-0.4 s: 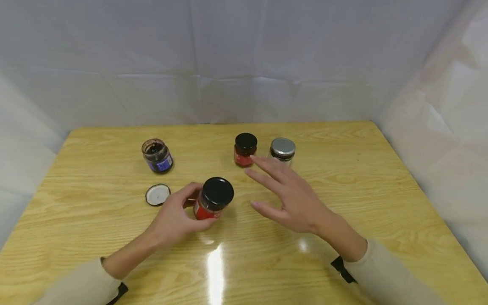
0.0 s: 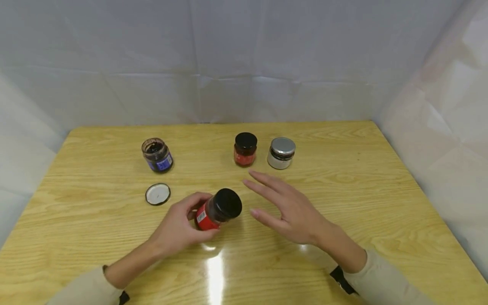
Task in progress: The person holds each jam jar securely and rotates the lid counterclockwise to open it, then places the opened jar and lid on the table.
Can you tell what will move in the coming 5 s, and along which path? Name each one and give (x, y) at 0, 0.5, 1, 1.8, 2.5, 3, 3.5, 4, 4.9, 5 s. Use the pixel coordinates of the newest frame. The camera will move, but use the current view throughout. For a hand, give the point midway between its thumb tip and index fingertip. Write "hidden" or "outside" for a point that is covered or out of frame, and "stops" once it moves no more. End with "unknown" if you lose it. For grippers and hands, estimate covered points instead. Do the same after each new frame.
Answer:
glass jam jar with red barcode label: (211, 214) (214, 221) (216, 225) (216, 229) (218, 234) stops
black jar lid with white underside: (228, 203) (236, 212) (240, 217) (241, 219) (243, 226) stops
left hand: (214, 213) (216, 220) (219, 224) (219, 227) (221, 232) stops
right hand: (242, 195) (232, 206) (228, 215) (229, 216) (231, 224) (231, 224) (232, 222) (232, 230) stops

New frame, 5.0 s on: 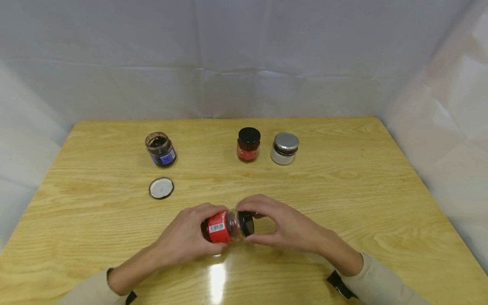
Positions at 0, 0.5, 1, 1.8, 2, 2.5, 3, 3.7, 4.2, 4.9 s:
right hand: (233, 223) (233, 218) (235, 212) (234, 216) (234, 220) (236, 223) (235, 229) (236, 222) stops

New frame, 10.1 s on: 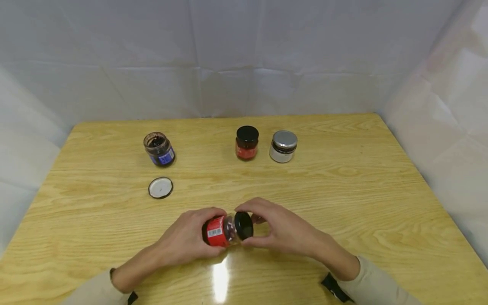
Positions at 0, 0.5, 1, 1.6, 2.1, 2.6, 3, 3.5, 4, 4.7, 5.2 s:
glass jam jar with red barcode label: (220, 230) (221, 230) (221, 230) (223, 230) (222, 228) (223, 229) (222, 230) (222, 230) (221, 229) (217, 218) (211, 190)
black jar lid with white underside: (244, 225) (244, 224) (243, 224) (246, 223) (245, 222) (246, 223) (245, 224) (245, 222) (245, 223) (247, 214) (245, 206)
left hand: (221, 230) (221, 229) (221, 230) (223, 229) (223, 228) (223, 229) (222, 229) (222, 229) (222, 229) (215, 219) (209, 191)
right hand: (233, 224) (233, 222) (231, 220) (232, 220) (232, 220) (233, 224) (231, 222) (231, 215) (230, 221) (233, 213) (233, 203)

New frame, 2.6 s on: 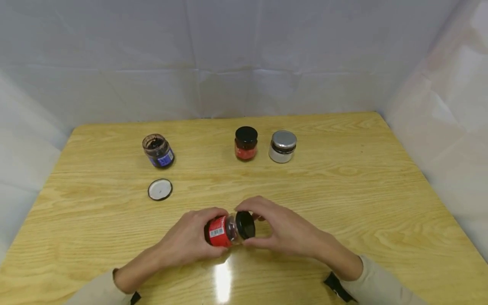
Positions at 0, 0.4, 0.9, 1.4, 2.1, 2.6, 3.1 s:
glass jam jar with red barcode label: (223, 230) (221, 231) (221, 231) (220, 230) (216, 219) (210, 191) (205, 166)
black jar lid with white underside: (246, 225) (244, 225) (244, 223) (244, 224) (246, 215) (244, 207) (238, 201)
left hand: (223, 230) (222, 231) (222, 230) (221, 230) (214, 220) (208, 192) (203, 168)
right hand: (232, 225) (230, 223) (230, 216) (229, 223) (232, 214) (231, 205) (226, 201)

